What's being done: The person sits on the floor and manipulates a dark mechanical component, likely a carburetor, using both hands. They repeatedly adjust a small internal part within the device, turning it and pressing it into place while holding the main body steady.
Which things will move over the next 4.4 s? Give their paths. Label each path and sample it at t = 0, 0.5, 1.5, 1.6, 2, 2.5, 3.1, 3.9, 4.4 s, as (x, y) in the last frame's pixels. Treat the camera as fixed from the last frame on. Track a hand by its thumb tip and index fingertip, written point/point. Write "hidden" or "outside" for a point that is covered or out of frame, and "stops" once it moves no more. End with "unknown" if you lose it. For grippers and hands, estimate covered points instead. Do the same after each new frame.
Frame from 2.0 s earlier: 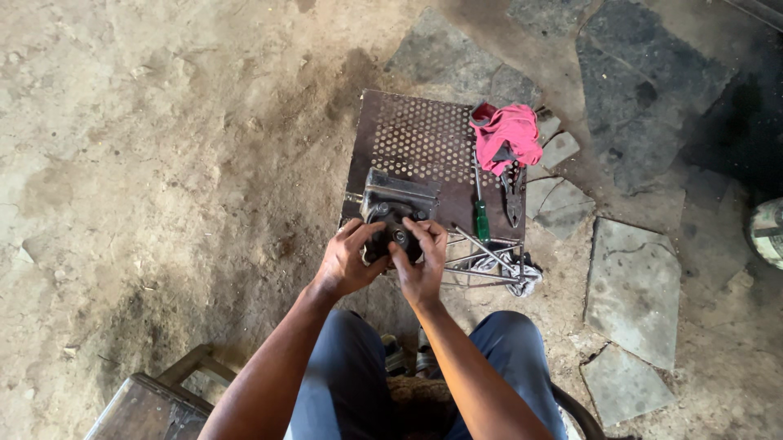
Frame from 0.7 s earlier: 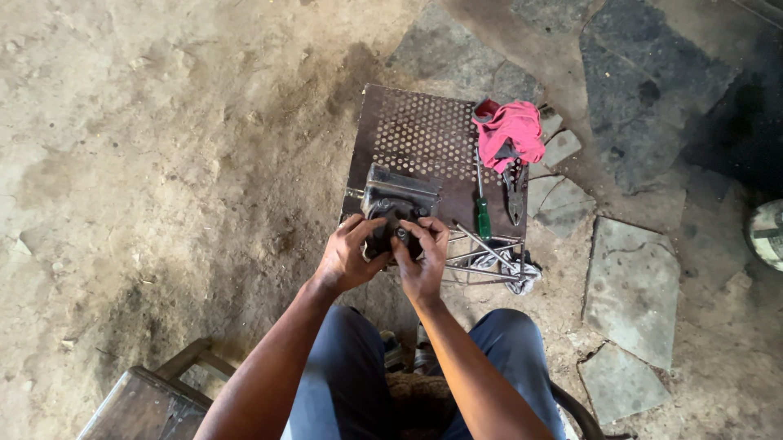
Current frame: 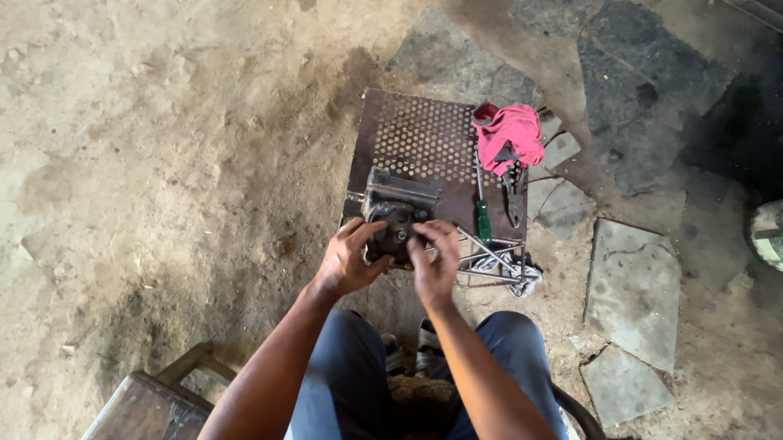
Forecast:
right hand: (411, 242)/(416, 227) (421, 219)/(429, 214) (418, 223)/(428, 216) stops

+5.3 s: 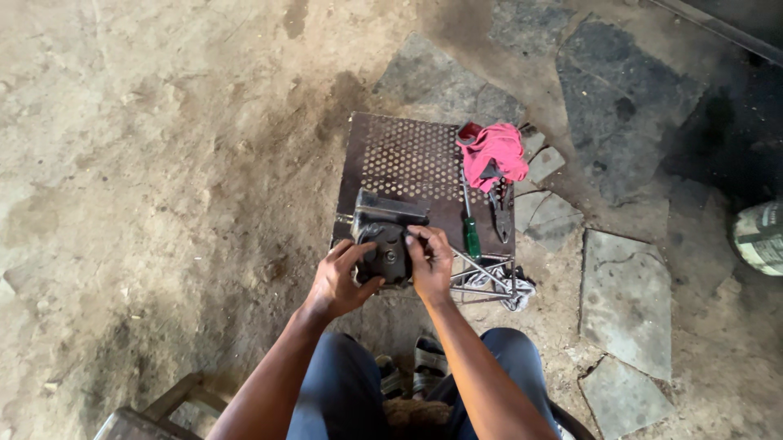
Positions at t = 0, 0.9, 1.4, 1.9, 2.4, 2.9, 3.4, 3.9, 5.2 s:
left hand: (378, 282)/(372, 244) (370, 282)/(362, 268) (367, 282)/(375, 268) (369, 284)/(360, 268) (372, 284)/(364, 266) (371, 286)/(364, 265) (369, 282)/(373, 268) (373, 281)/(360, 268) (366, 283)/(372, 269)

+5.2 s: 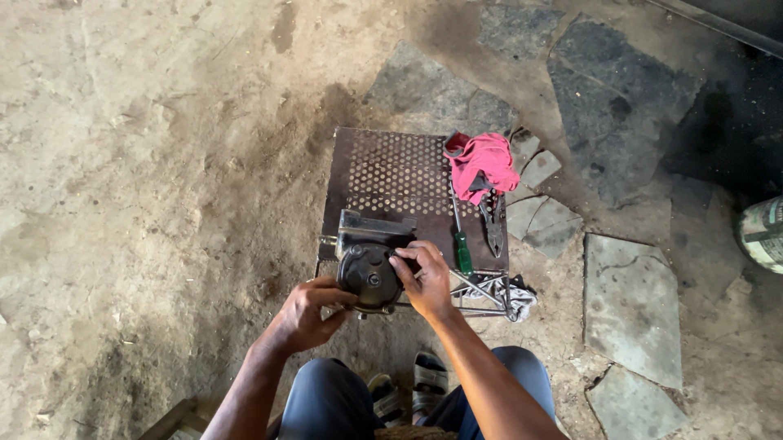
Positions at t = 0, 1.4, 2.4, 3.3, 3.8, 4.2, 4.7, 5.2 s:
left hand: (348, 314)/(354, 299) (344, 315)/(352, 297) (350, 314)/(343, 300) (350, 308)/(347, 298) (349, 307)/(350, 299) (343, 260)/(336, 252) (355, 252)/(354, 241) (360, 251)/(352, 241)
right hand: (394, 260)/(400, 252) (393, 259)/(399, 251) (394, 259)/(401, 251) (394, 260)/(398, 249) (392, 259)/(400, 252) (395, 261)/(398, 242) (397, 293)/(399, 274) (385, 314)/(390, 300)

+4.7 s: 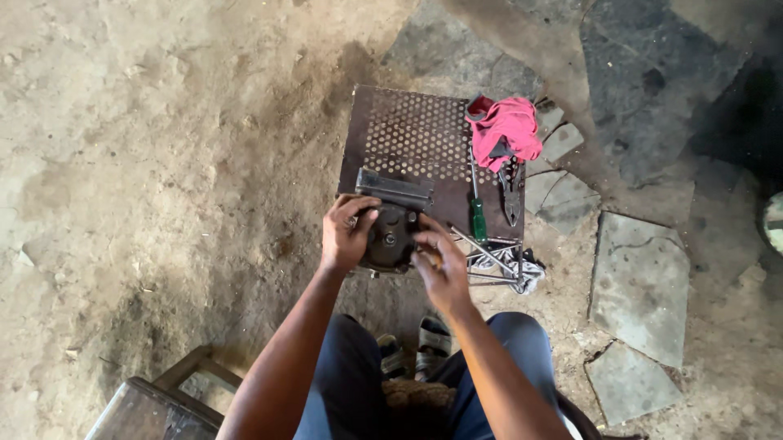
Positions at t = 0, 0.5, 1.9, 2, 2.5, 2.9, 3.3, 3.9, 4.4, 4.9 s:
right hand: (414, 257)/(417, 239) (400, 277)/(406, 264) (399, 278)/(409, 264) (402, 281)/(405, 267) (397, 275)/(408, 265) (397, 276)/(412, 273) (401, 280)/(407, 271) (398, 274)/(409, 270) (401, 280)/(412, 268) (400, 277)/(410, 261)

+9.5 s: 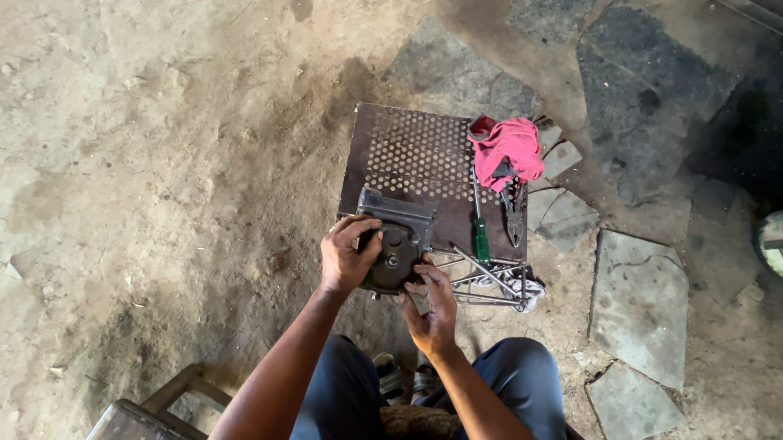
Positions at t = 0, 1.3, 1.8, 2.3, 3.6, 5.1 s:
left hand: (378, 233)/(375, 222) (400, 270)/(381, 246) (402, 266)/(387, 244) (405, 268)/(394, 248) (399, 269)/(388, 249) (399, 270)/(390, 250)

